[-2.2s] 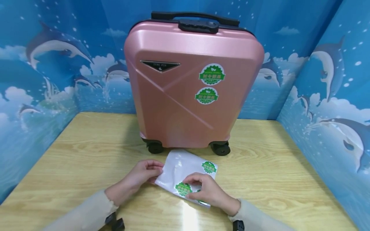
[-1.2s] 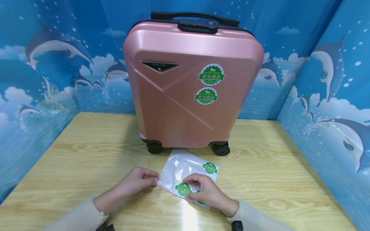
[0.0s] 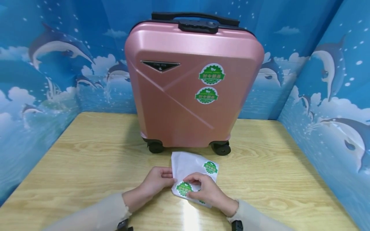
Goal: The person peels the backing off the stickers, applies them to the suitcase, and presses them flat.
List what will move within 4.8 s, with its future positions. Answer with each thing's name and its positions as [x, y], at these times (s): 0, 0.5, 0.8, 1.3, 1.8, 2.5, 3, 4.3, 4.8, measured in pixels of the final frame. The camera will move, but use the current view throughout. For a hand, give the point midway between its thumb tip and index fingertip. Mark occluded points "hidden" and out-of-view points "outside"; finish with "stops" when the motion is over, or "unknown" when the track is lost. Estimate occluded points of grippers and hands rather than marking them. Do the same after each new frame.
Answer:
white sticker backing sheet: [191, 175] [190, 170] [193, 169] [195, 170] [196, 169] [196, 170] [196, 168] [190, 164] [190, 165]
round green sticker: [184, 189] [185, 187] [186, 185] [186, 187] [188, 185] [190, 182] stops
left hand: [175, 178] [175, 174] [177, 172] [180, 173] [181, 169] [182, 173] [181, 178] [185, 181] [183, 180]
right hand: [184, 189] [185, 185] [185, 183] [185, 180] [183, 183] [185, 180] [186, 182] stops

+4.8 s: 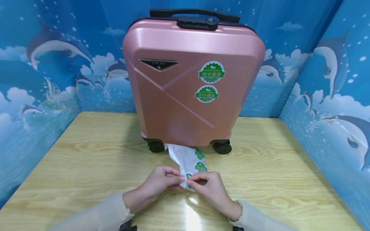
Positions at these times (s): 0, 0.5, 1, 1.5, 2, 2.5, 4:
white sticker backing sheet: [190, 164] [194, 168] [191, 171] [190, 170] [189, 171] [188, 171] [189, 188]
round green sticker: [190, 180] [191, 183] [188, 185] [187, 183] [187, 184] [187, 184] [196, 172]
left hand: [183, 180] [180, 178] [174, 178] [172, 173] [169, 172] [167, 171] [165, 173]
right hand: [186, 183] [187, 183] [189, 185] [191, 185] [191, 185] [193, 184] [198, 171]

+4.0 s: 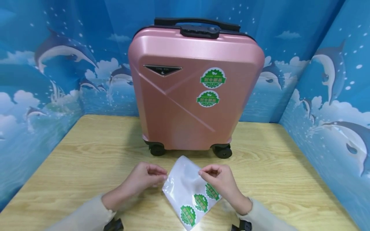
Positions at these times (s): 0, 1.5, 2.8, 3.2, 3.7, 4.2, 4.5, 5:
round green sticker: [197, 175] [192, 148] [197, 138] [198, 133] [199, 128] [204, 119] stops
left hand: [166, 176] [192, 145] [190, 138] [190, 133] [191, 127] [194, 121] stops
right hand: [198, 174] [194, 153] [209, 136] [208, 134] [209, 129] [214, 122] stops

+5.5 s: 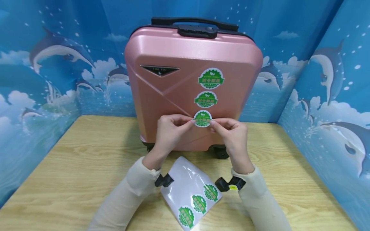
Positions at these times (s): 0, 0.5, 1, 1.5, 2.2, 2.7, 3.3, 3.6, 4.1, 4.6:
left hand: [194, 121] [195, 120] [194, 120] [195, 120] [193, 121] [193, 120] [196, 119] [199, 120] [203, 118] [206, 117]

